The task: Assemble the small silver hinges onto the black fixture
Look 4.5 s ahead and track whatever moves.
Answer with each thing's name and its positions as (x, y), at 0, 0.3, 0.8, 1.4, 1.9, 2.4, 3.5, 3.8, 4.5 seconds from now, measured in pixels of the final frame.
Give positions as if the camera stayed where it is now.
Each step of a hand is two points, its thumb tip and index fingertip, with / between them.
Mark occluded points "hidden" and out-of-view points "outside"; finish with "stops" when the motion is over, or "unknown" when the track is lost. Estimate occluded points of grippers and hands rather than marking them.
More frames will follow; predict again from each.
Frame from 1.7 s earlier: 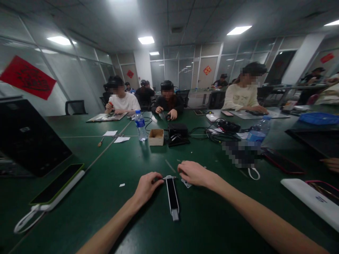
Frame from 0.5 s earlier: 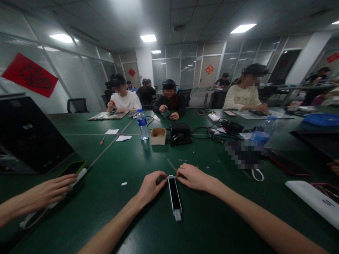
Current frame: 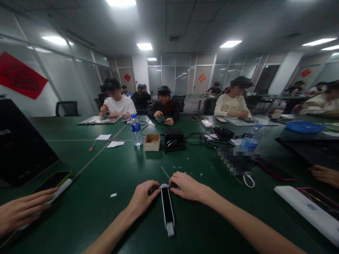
right hand: (171, 190)/(170, 188) (171, 190)/(170, 187) (172, 189)/(170, 187) (171, 189)/(171, 187) (187, 171)/(186, 170) (186, 174)/(185, 173) (191, 178)/(190, 179) (190, 177)/(188, 178) (176, 186)/(175, 186)

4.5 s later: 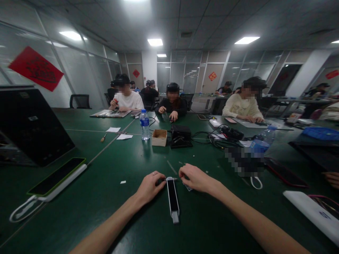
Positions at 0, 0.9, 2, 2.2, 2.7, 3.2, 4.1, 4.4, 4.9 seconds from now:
right hand: (183, 179)/(181, 179) (179, 178)/(177, 178) (179, 179)/(177, 180) (180, 180)/(177, 180) (180, 180)/(177, 180) (180, 179)/(179, 179) (201, 170)/(197, 167) (200, 171)/(198, 170) (202, 167)/(201, 167)

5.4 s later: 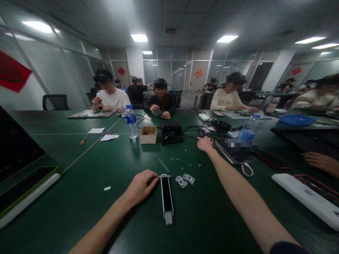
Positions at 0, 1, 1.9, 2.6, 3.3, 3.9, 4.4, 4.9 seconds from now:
right hand: (199, 141)/(197, 139) (197, 139)/(197, 141) (196, 156)/(193, 154) (172, 180)/(170, 176) (172, 180)/(170, 178) (172, 180)/(170, 178) (172, 179)/(170, 177) (175, 177)/(175, 176)

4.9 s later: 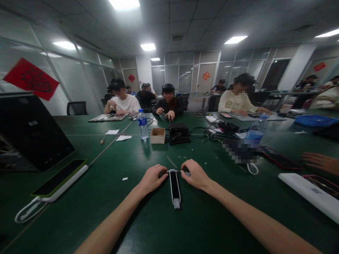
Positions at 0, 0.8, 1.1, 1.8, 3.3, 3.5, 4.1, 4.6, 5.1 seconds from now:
small silver hinge: hidden hidden hidden hidden (187, 176) (186, 174) (161, 170) (162, 172) (164, 174)
left hand: (166, 174)/(168, 172) (171, 177)/(173, 177) (166, 172)/(167, 174) (164, 173)/(165, 174) (164, 173)/(167, 169) (165, 171)/(167, 169) (161, 165)/(162, 165) (162, 167)/(162, 168) (164, 169)/(165, 171)
right hand: (183, 171)/(182, 170) (175, 178)/(173, 177) (177, 174)/(176, 172) (180, 171)/(180, 173) (190, 175)/(190, 173) (188, 170)/(187, 171) (184, 170)/(181, 167) (181, 171)/(180, 172) (181, 172)/(180, 173)

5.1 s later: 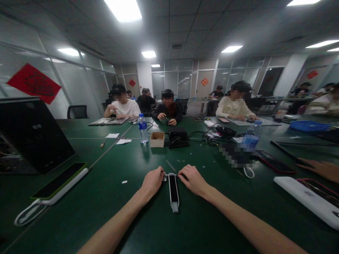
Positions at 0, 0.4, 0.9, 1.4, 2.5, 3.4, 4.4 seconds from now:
small silver hinge: hidden (193, 175) (180, 172) (179, 175) stops
right hand: (180, 175)/(179, 177) (190, 177)/(192, 176) (182, 173)/(179, 174) (180, 175)/(177, 175) (195, 167)/(192, 165) (181, 175)/(180, 175) (182, 178)/(180, 176)

